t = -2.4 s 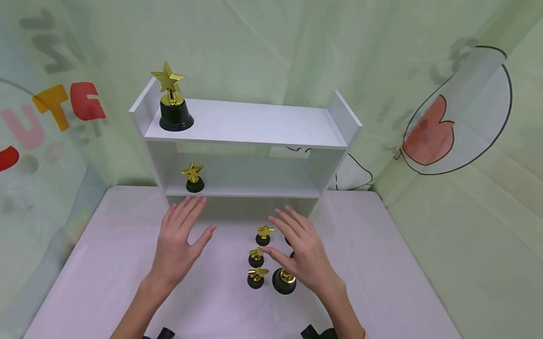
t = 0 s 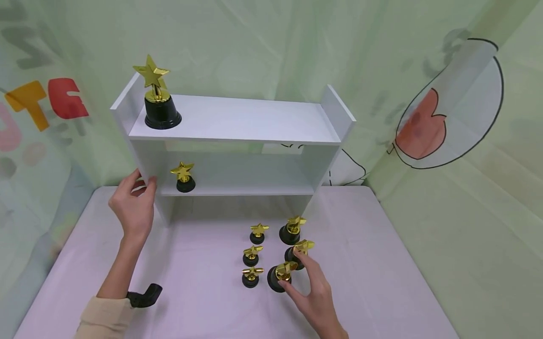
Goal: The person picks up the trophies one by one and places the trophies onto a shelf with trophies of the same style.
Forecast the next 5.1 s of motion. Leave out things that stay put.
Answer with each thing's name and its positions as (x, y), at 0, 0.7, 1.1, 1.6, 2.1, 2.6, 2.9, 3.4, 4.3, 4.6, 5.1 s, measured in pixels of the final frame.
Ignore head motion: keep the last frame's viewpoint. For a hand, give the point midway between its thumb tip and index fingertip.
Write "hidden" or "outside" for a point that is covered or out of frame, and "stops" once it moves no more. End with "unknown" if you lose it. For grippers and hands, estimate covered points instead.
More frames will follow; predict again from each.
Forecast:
large gold star trophy with black base: (281, 275) (281, 275) (282, 276) (282, 275) (282, 277) (284, 278) (284, 277) (282, 276) (274, 259) (263, 253) (250, 240)
right hand: (299, 266) (300, 274) (295, 277) (293, 275) (294, 276) (296, 277) (294, 279) (292, 278) (284, 262) (275, 256) (262, 242)

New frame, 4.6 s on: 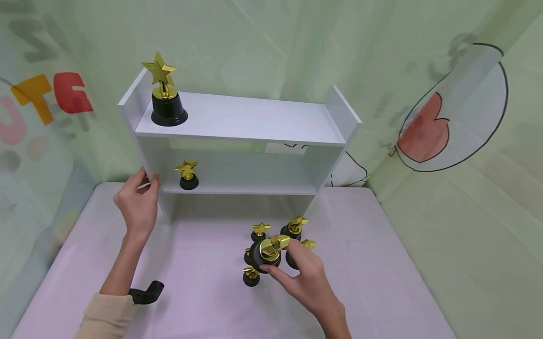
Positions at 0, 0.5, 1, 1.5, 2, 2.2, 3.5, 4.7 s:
large gold star trophy with black base: (268, 251) (257, 239) (250, 220) (244, 204) (240, 187) (236, 180) (220, 112) (207, 101)
right hand: (278, 255) (267, 241) (260, 224) (255, 212) (250, 194) (247, 187) (231, 123) (216, 105)

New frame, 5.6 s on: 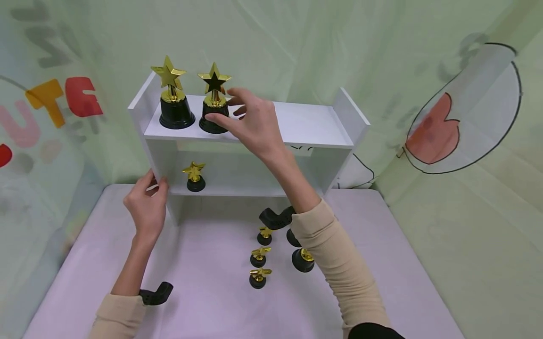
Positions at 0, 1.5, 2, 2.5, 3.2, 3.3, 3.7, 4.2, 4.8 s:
right hand: (230, 108) (265, 151) (277, 174) (288, 200) (310, 224) (311, 227) (315, 236) (322, 243) (320, 248)

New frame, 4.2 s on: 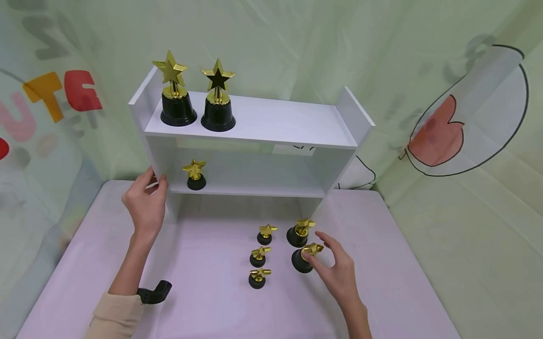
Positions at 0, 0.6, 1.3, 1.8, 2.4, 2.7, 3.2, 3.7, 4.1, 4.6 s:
large gold star trophy with black base: (305, 257) (305, 257) (306, 257) (306, 258) (306, 260) (306, 260) (307, 256) (305, 254) (302, 249) (295, 237)
right hand: (323, 244) (320, 249) (317, 255) (318, 258) (318, 260) (318, 261) (317, 258) (317, 256) (315, 253) (311, 239)

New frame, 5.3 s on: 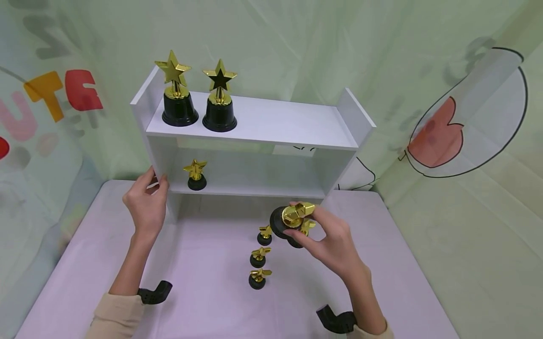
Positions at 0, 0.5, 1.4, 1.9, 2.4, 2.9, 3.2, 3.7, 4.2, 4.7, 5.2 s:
large gold star trophy with black base: (290, 218) (287, 202) (282, 162) (277, 139) (273, 119) (267, 110) stops
right hand: (301, 220) (300, 206) (296, 168) (290, 147) (284, 127) (277, 115) (276, 112) (277, 110) (286, 114) (300, 124) (310, 149)

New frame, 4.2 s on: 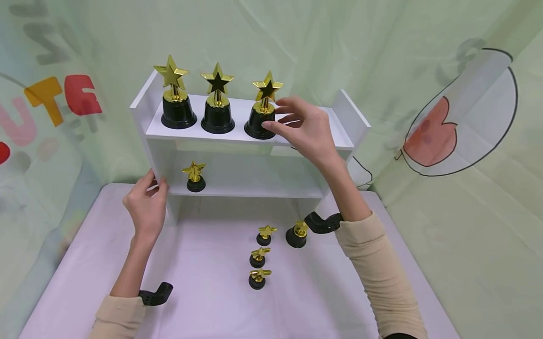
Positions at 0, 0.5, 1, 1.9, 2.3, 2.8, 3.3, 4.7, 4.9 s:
right hand: (283, 115) (296, 125) (307, 150) (308, 194) (311, 207) (315, 213) (314, 218) (310, 233) (311, 233)

